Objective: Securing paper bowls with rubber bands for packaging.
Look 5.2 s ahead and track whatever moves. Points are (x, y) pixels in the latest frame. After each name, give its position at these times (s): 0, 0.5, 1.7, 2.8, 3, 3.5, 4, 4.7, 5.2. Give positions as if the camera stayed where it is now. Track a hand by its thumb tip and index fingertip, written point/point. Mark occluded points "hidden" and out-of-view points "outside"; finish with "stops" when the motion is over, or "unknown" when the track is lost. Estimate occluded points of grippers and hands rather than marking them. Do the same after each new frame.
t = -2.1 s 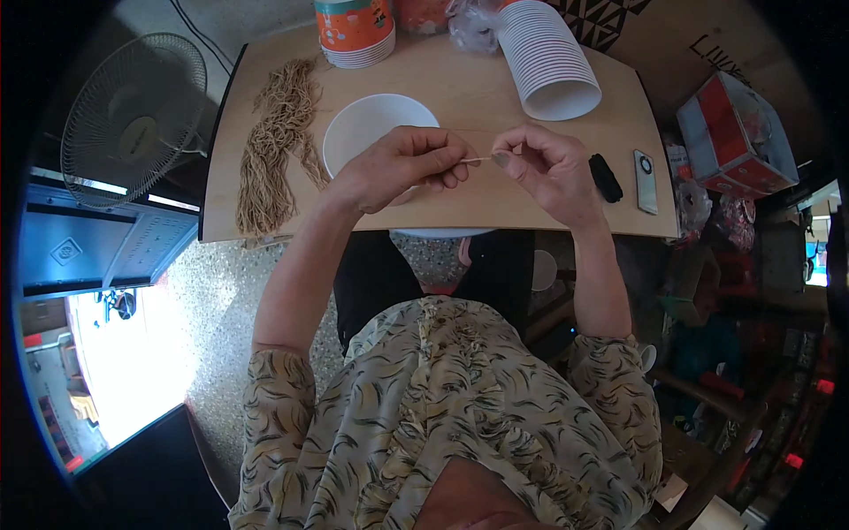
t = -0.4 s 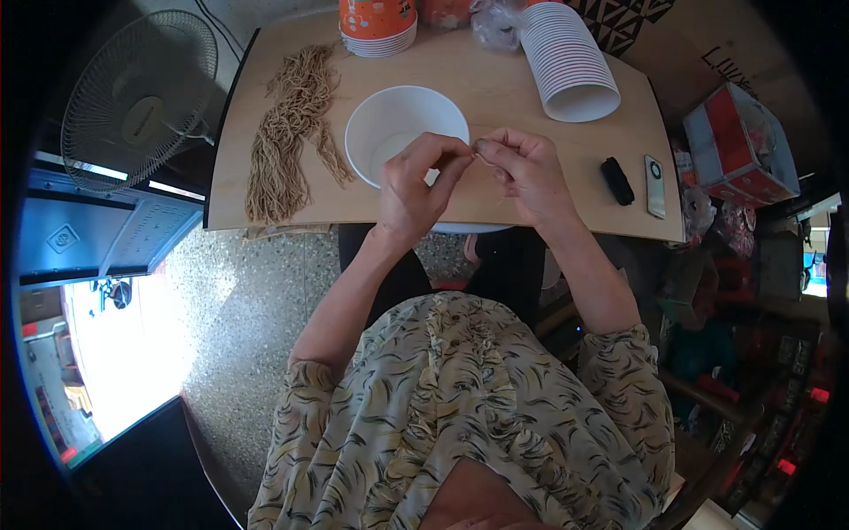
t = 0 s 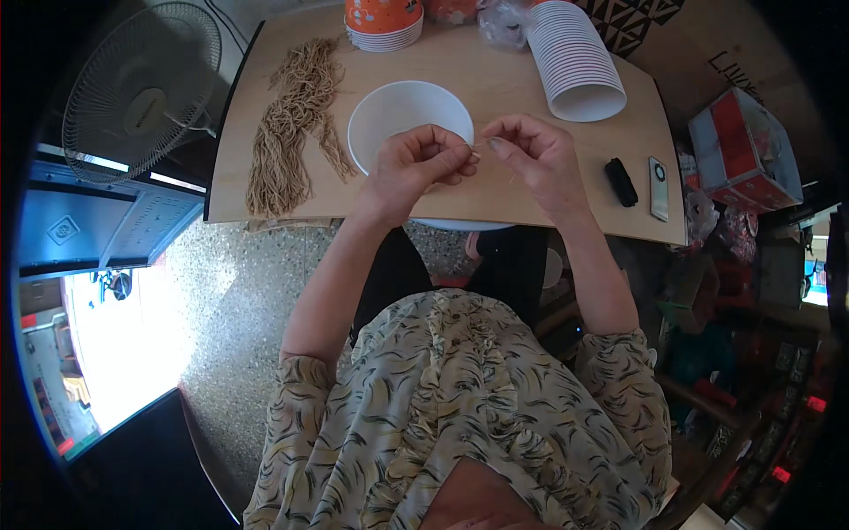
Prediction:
single tan string: (478, 148) (478, 155) (486, 155) (482, 161) stops
left hand: (461, 150)/(463, 150) (462, 148)/(468, 144) (479, 163)/(478, 155) (473, 165)/(475, 159) (474, 169)/(473, 162) (470, 164)/(471, 158) (475, 173)/(475, 164) stops
right hand: (494, 144)/(486, 133) (489, 161)/(486, 146) (494, 148)/(494, 153) (488, 163)/(482, 156) (488, 166)/(485, 160) (501, 156)/(489, 151) (489, 170)/(485, 162) (490, 172)/(485, 166) (500, 161)/(491, 160)

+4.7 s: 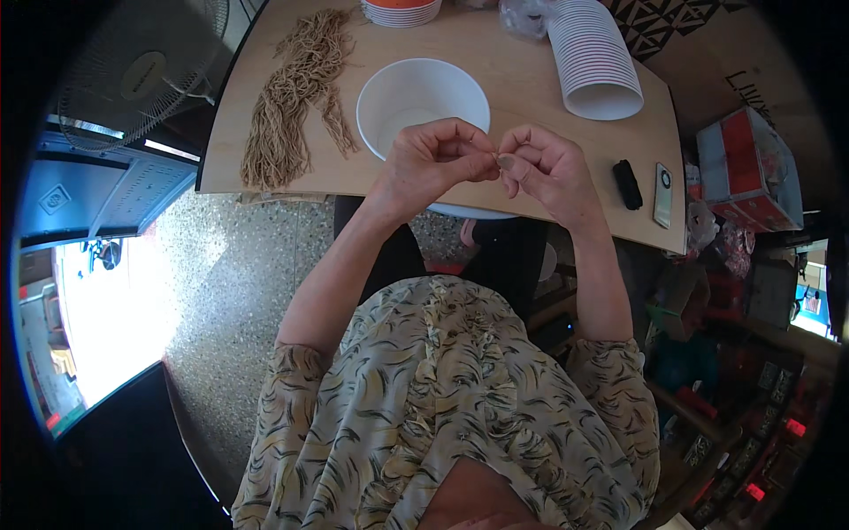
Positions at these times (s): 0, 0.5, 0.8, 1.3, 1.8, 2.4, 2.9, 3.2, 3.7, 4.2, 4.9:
single tan string: (497, 156) (494, 153) (495, 158) (493, 150) (501, 147) (508, 146) (504, 137) (513, 128) (514, 128) (515, 135) (517, 136)
left hand: (487, 160)/(488, 152) (482, 157)/(485, 149) (484, 158)/(487, 152) (480, 151)/(484, 145) (484, 152)/(490, 134) (499, 152)/(503, 157) (494, 139)/(497, 146) (492, 133)/(496, 139) (504, 129)/(510, 134) (497, 131)/(502, 131) (506, 137)/(508, 139)
right hand: (503, 160)/(498, 154) (514, 150)/(505, 148) (503, 159)/(498, 157) (513, 152)/(504, 138) (521, 145)/(518, 134) (523, 136)/(519, 135) (518, 138)/(505, 114) (535, 133)/(522, 132) (523, 142)/(510, 124) (549, 147)/(537, 144) (528, 139)/(518, 133)

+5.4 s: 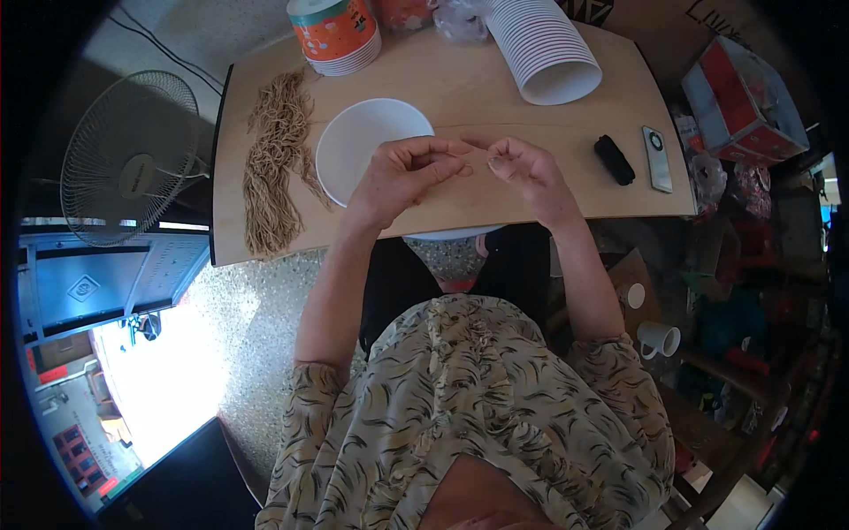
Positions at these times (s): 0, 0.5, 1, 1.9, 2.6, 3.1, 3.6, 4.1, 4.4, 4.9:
single tan string: (478, 155) (480, 158) (476, 169) (457, 161) (445, 159) (445, 154) (449, 164) stops
left hand: (455, 160)/(463, 150) (461, 163)/(469, 161) (456, 169)/(465, 174) (447, 171)/(443, 157) (437, 168)/(432, 159) (426, 161)/(433, 154) (435, 164)/(442, 159) (435, 168)/(442, 161) (441, 168)/(446, 162) (437, 160)/(444, 160)
right hand: (492, 160)/(488, 165) (500, 156)/(499, 152) (491, 163)/(490, 157) (460, 148)/(459, 153) (452, 152)/(457, 159) (468, 150)/(464, 136) (458, 171)/(457, 160) (460, 172)/(461, 163) stops

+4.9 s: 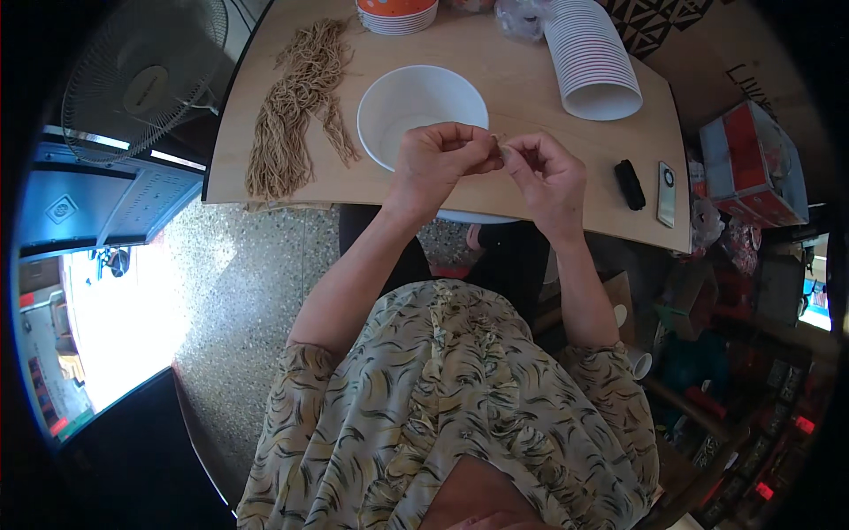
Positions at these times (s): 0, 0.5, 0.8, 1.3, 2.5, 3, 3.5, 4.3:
single tan string: (500, 143) (506, 151) (506, 151) (507, 157) (507, 168) (505, 166) (517, 162) (558, 196)
left hand: (486, 138)/(490, 141) (495, 158)/(496, 148) (497, 158)/(496, 150) (495, 158)/(499, 156) (492, 170)/(490, 164) (491, 168)/(496, 153) (498, 165)/(506, 149) (475, 184)/(477, 173)
right hand: (505, 150)/(508, 151) (515, 147)/(513, 150) (516, 148)/(513, 156) (516, 151)/(508, 147) (518, 163)/(510, 158) (518, 154)/(512, 158) (533, 156)/(533, 154) (644, 231)/(639, 227)

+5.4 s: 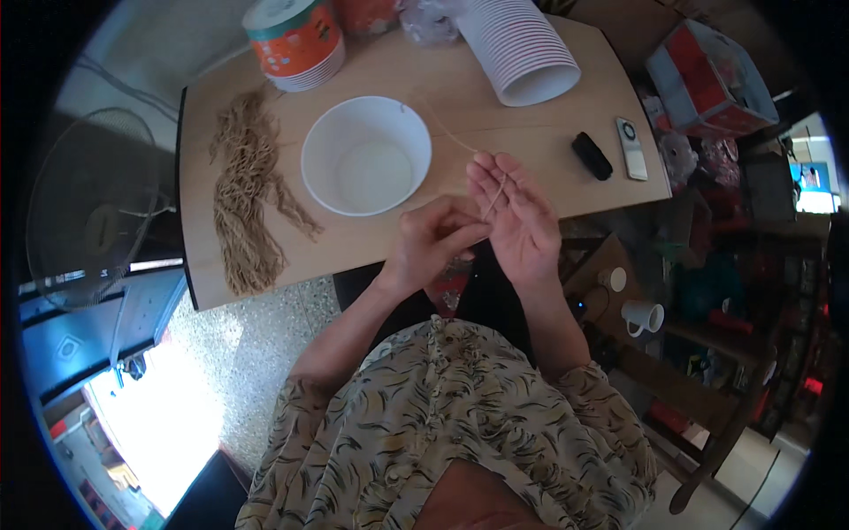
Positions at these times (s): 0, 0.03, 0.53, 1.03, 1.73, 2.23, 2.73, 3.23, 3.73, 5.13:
orange paper bowl with white interior: (366, 156) (366, 156) (366, 156) (366, 156) (366, 156) (371, 161) (399, 176) (414, 182) (369, 189) (385, 195)
single tan string: (488, 170) (493, 167) (459, 219) (459, 224) (440, 255) (503, 156) (434, 169) (410, 198) (436, 190) (443, 190)
left hand: (480, 224)/(475, 206) (475, 229)/(474, 218) (441, 287)/(442, 280) (451, 296)/(442, 287) (393, 265)/(392, 259) (351, 201)/(346, 189) (353, 189)/(359, 171) (383, 204)/(386, 179) (378, 220)/(376, 204) (415, 245)/(414, 236)
right hand: (529, 190)/(504, 153) (528, 192)/(504, 155) (491, 233)/(484, 207) (463, 295)/(460, 281) (454, 271)/(455, 268) (553, 169)/(555, 156) (461, 194)/(465, 183) (444, 185)/(448, 180) (459, 206)/(463, 197) (455, 237)/(458, 230)

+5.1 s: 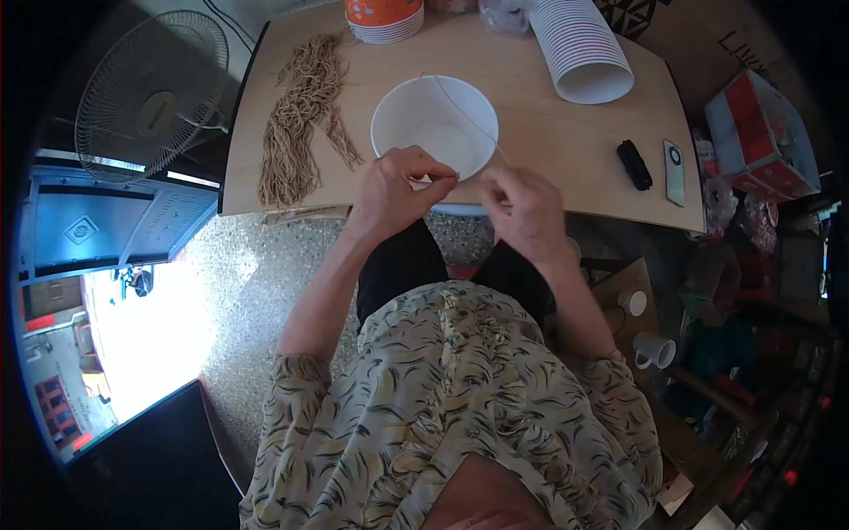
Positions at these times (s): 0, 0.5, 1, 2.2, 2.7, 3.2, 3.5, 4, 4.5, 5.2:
orange paper bowl with white interior: (434, 130) (437, 125) (434, 128) (447, 141) (449, 141) (455, 139) (459, 141) stops
single tan string: (488, 138) (470, 128) (462, 103) (458, 135) (471, 152) (467, 152) (464, 144) (457, 143) (459, 147) (470, 139)
left hand: (450, 182)/(451, 175) (432, 152)/(433, 150) (441, 134)/(449, 148) (443, 156)/(464, 157) (451, 166)/(465, 167) (448, 157)/(453, 160) (451, 160)/(453, 156) (449, 153)/(447, 144) (448, 157)/(448, 149) (437, 150)/(443, 144)
right hand: (490, 185)/(494, 177) (487, 169)/(484, 159) (453, 164)/(447, 154) (488, 166)/(492, 157) (481, 154)/(485, 149) (481, 147)/(482, 145) (468, 134)/(463, 132) (460, 136)/(457, 138) (461, 139)/(460, 145) (463, 167)/(467, 154)

